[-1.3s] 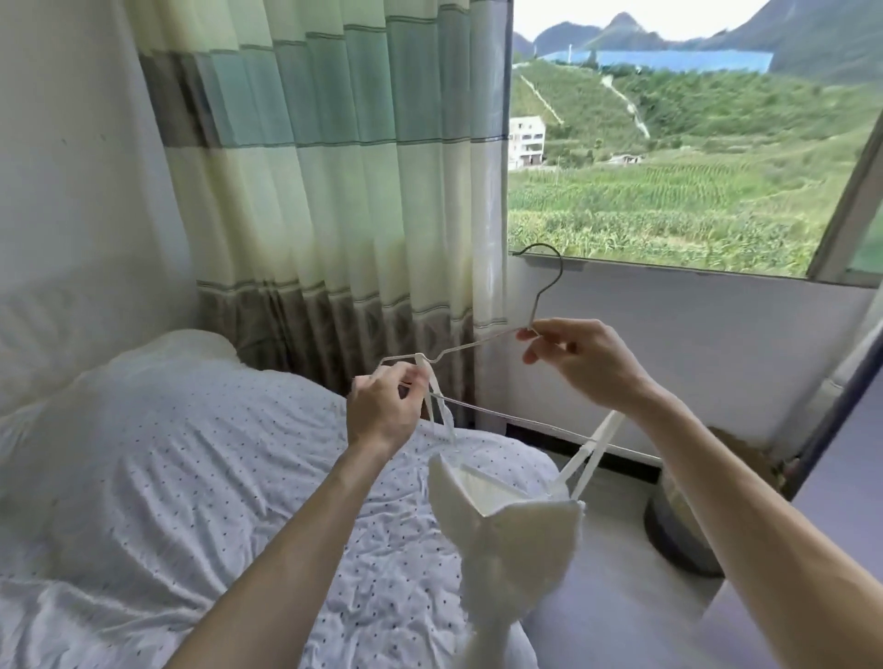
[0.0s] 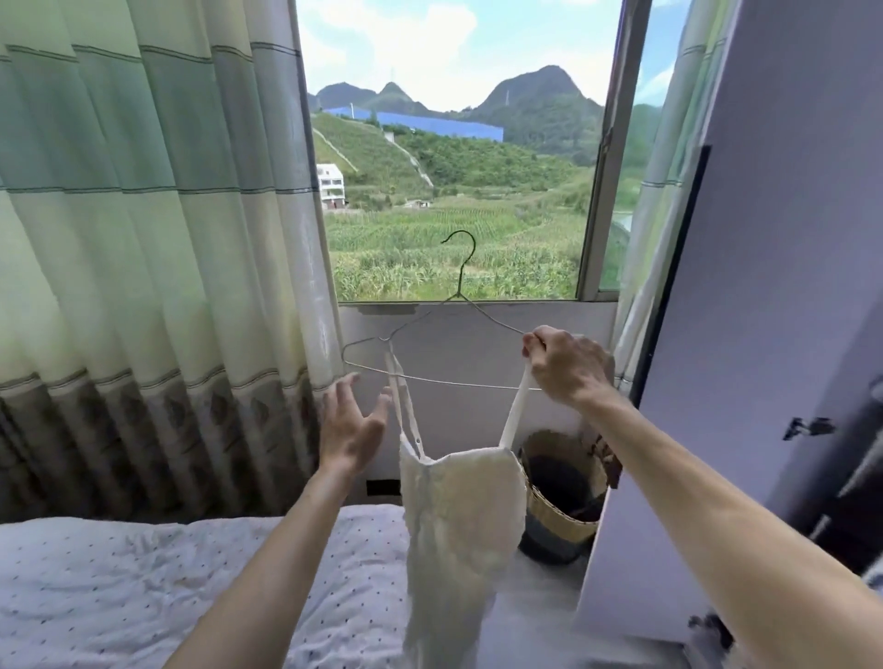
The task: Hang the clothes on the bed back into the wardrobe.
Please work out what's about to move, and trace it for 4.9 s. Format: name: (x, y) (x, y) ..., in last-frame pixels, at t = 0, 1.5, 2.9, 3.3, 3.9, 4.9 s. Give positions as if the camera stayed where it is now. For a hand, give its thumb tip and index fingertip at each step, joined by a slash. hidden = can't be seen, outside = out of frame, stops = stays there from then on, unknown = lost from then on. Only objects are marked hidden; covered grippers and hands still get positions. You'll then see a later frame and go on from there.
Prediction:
cream camisole dress on white hanger: (462, 524) (683, 443) outside outside outside outside
left hand: (390, 389)/(362, 374) (678, 401)/(686, 389) outside outside outside outside
right hand: (531, 332)/(532, 354) outside outside outside outside outside

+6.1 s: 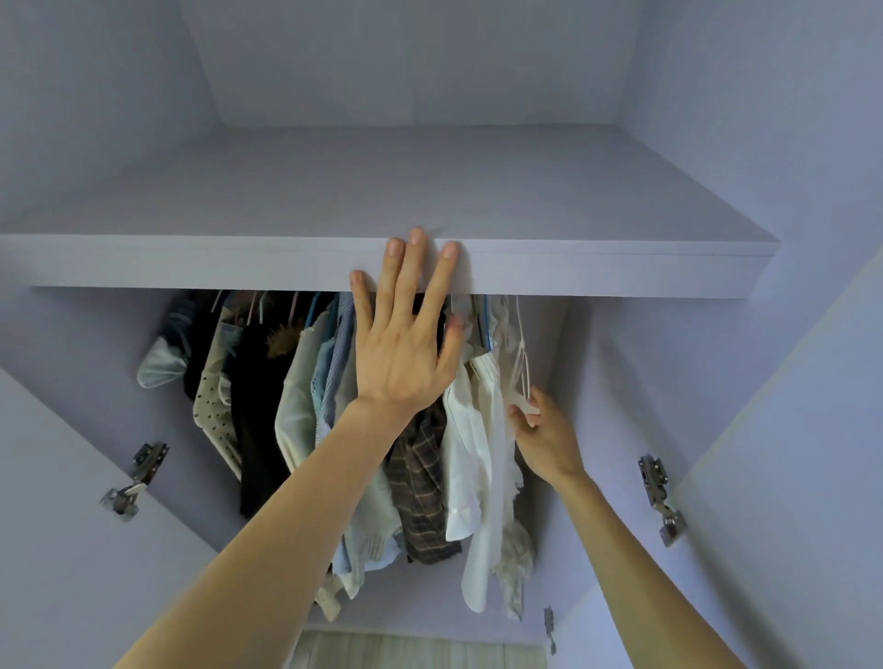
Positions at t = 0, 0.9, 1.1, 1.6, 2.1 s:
left hand: (452, 312)/(441, 248) outside unknown
right hand: (509, 405)/(520, 385) outside outside unknown

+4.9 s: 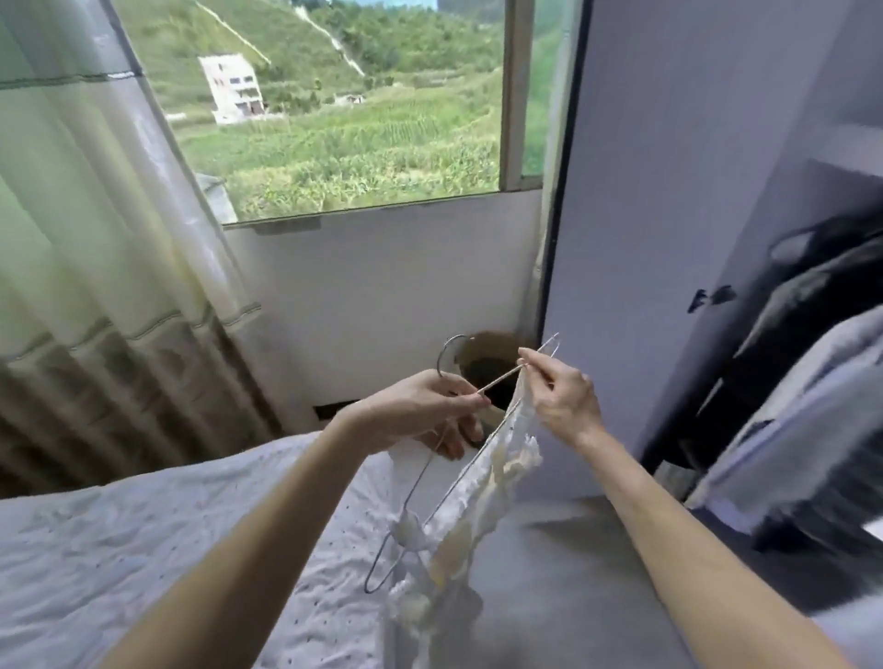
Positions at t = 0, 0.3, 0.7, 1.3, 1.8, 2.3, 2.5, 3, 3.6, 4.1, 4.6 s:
white ruffled-strap dress on wire hanger: (455, 538) (495, 459) (566, 508) (714, 582) outside outside outside outside outside outside hidden
left hand: (484, 398)/(482, 414) (541, 379)/(549, 381) (667, 433)/(681, 430) (865, 510)/outside outside outside outside outside outside (507, 413)/(507, 383) outside/(171, 637)
right hand: (526, 368)/(517, 354) (570, 417)/(565, 422) (617, 520)/(611, 521) (797, 567)/(767, 571) outside outside outside outside outside (634, 417)/(625, 407) (293, 538)/(283, 516)

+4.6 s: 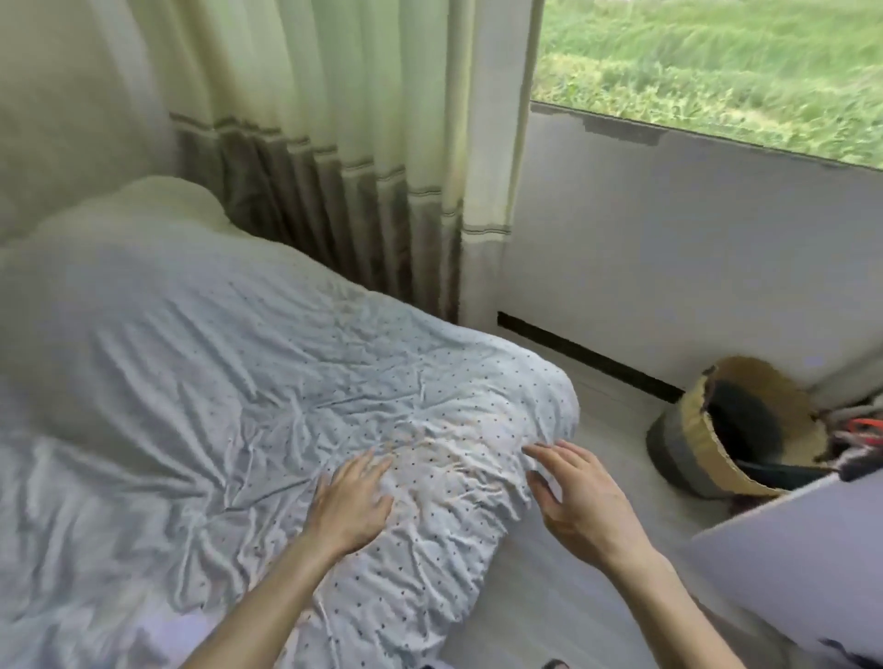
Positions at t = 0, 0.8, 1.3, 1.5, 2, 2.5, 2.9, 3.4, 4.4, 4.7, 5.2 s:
white blouse on pink hanger: hidden outside outside outside outside outside outside outside (521, 544) (611, 535) (802, 572)
left hand: (393, 488)/(390, 452) outside outside outside outside outside outside outside (733, 384)/(698, 404) outside outside
right hand: (528, 471)/(523, 440) (241, 640)/(215, 618) outside outside outside/(3, 661) outside outside outside (779, 475)/(773, 464) outside outside

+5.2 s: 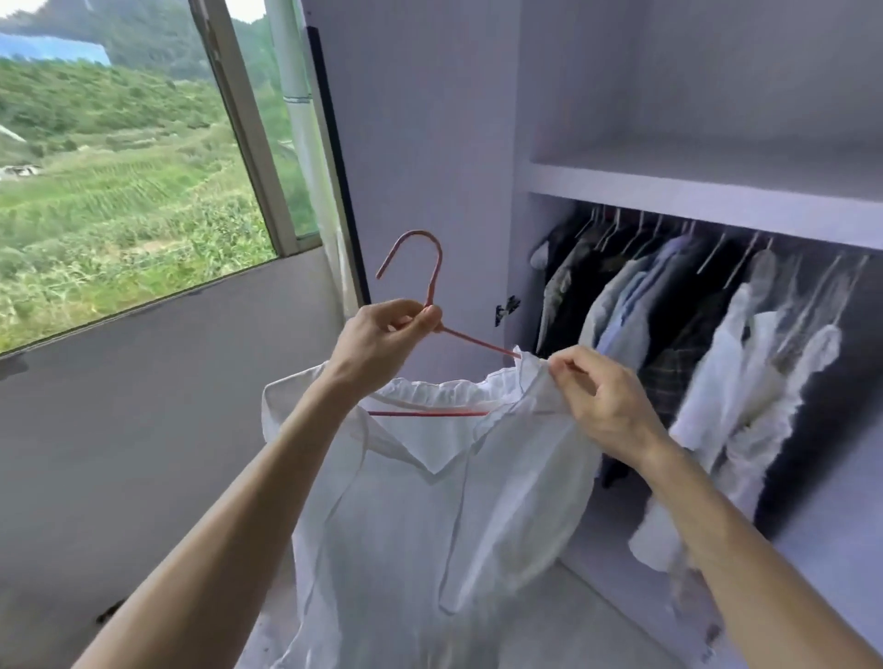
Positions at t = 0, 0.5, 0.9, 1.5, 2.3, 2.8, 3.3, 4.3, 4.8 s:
white blouse on pink hanger: (435, 524) (539, 471) (595, 530) (643, 638) (783, 521) (810, 480) (791, 481) (761, 489) (761, 489)
left hand: (439, 307)/(441, 326) (565, 332)/(550, 357) (629, 380)/(620, 397) (665, 438)/(671, 435) (742, 239)/(764, 181) (759, 228)/(763, 181) (763, 232)/(761, 183) (668, 329)/(672, 297) (415, 544)/(403, 514)
right hand: (551, 363)/(545, 373) (666, 413)/(649, 419) (688, 484)/(690, 496) (691, 560)/(695, 570) (877, 401)/(879, 409) outside (851, 339)/(855, 342) (764, 375)/(770, 354) (495, 499)/(484, 479)

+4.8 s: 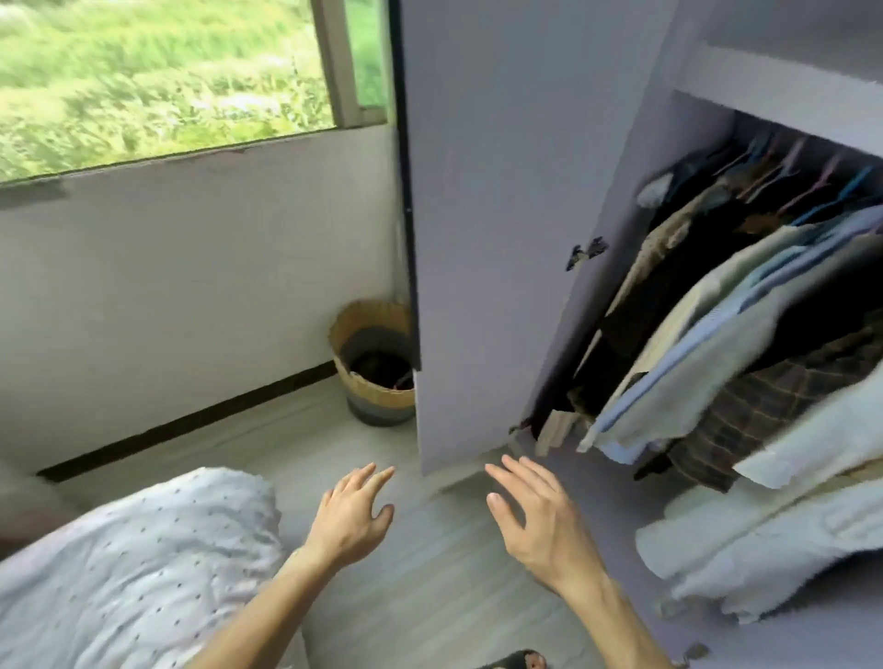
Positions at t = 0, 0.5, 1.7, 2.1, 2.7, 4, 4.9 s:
cream tiered skirt on light blue hanger: hidden hidden hidden hidden hidden outside (429, 492)
left hand: (393, 500)/(391, 461) outside unknown
right hand: (493, 491)/(487, 460) outside unknown

